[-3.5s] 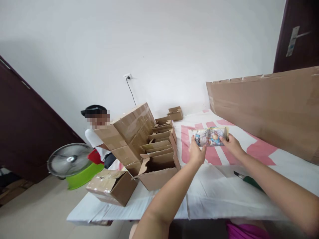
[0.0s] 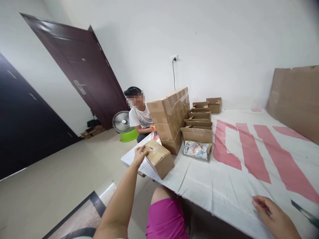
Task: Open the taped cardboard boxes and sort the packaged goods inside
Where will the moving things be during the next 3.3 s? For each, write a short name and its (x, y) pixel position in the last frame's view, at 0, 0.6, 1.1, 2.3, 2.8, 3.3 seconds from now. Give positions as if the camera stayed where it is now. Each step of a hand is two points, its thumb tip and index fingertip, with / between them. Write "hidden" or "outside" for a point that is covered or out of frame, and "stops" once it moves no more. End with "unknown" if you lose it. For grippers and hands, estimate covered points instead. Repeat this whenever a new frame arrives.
small taped cardboard box: hidden (208, 180) (241, 186) (236, 184) (241, 188) (241, 191)
green utility knife: (307, 214) (307, 214) (307, 214) (307, 214) outside (229, 172)
right hand: (254, 203)/(254, 201) (264, 200)/(258, 196) (281, 204)/(271, 200) (288, 217)/(287, 209) outside (241, 174)/(234, 169)

